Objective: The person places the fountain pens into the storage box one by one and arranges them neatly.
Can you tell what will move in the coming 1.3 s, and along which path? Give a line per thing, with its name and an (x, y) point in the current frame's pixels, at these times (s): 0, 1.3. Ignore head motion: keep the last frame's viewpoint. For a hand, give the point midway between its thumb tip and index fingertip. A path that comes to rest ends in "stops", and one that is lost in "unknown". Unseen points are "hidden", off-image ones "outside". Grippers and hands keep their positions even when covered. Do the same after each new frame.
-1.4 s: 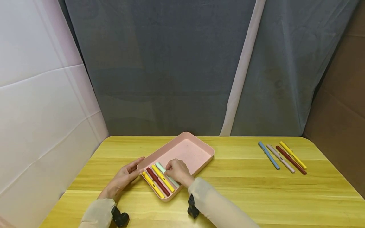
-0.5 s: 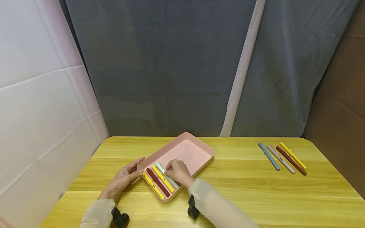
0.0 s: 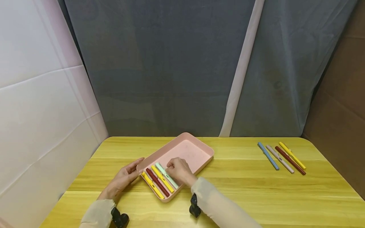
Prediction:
right hand: (160, 168) (180, 156)

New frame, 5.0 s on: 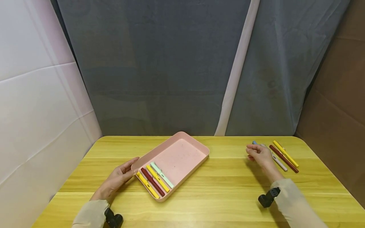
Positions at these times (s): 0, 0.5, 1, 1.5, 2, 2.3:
right hand: (239, 147) (245, 146) (250, 146) (253, 147) stops

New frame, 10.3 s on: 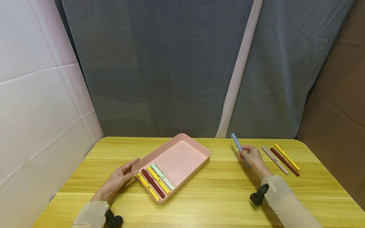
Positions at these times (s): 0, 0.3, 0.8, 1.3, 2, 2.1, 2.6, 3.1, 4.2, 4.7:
blue fountain pen: (241, 150) (238, 149) (233, 148) (232, 147) (230, 147) (230, 147) (226, 147) (223, 147) (211, 148) (207, 149)
right hand: (231, 149) (229, 149) (224, 147) (222, 147) (221, 146) (220, 146) (217, 146) (214, 146) (201, 148) (197, 149)

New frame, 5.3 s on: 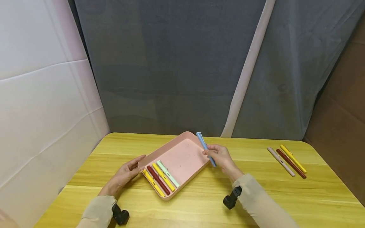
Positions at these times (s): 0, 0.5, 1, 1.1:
blue fountain pen: (206, 149) (200, 150) (192, 152) (191, 152)
right hand: (197, 148) (191, 150) (184, 152) (183, 151)

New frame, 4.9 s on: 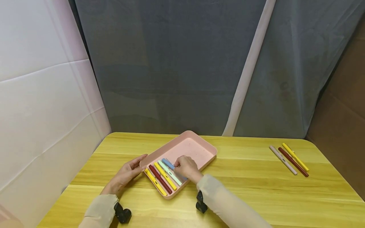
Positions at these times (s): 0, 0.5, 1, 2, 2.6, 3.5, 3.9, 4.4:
right hand: (168, 168) (167, 168) (167, 168) (167, 167) (174, 158) (204, 146) (213, 146) (225, 145)

